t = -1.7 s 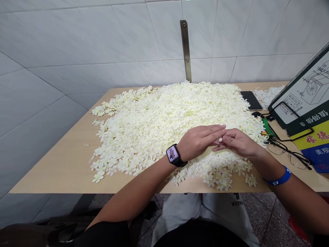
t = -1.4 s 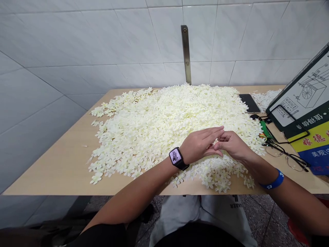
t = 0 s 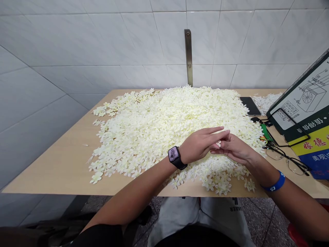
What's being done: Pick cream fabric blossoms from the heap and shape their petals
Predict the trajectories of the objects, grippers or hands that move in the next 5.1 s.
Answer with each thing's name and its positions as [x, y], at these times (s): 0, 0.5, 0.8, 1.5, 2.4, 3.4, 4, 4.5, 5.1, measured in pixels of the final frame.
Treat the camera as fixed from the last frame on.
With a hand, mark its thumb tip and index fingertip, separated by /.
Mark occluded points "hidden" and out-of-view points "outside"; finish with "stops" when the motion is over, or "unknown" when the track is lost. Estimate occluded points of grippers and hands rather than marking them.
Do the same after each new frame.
left hand: [219, 147]/[230, 133] [217, 144]/[229, 133] [221, 153]/[228, 132] [215, 143]/[227, 138] [216, 144]/[226, 135] [215, 140]/[227, 129] [215, 143]/[227, 136] [213, 139]/[225, 134] [212, 140]/[222, 135]
right hand: [218, 143]/[212, 143] [219, 142]/[213, 142] [216, 141]/[215, 146] [221, 140]/[211, 140] [213, 146]/[207, 145] [216, 138]/[211, 138] [221, 140]/[213, 142] [219, 137]/[212, 140] [218, 137]/[209, 134]

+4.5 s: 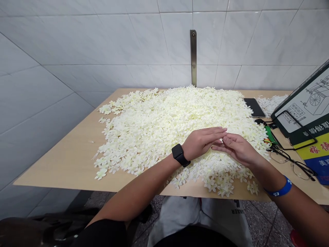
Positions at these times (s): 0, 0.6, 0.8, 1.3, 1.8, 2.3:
left hand: [217, 140]/[229, 135] [215, 140]/[226, 136] [219, 144]/[227, 137] [223, 150]/[226, 140] [221, 147]/[227, 137] [220, 143]/[225, 137]

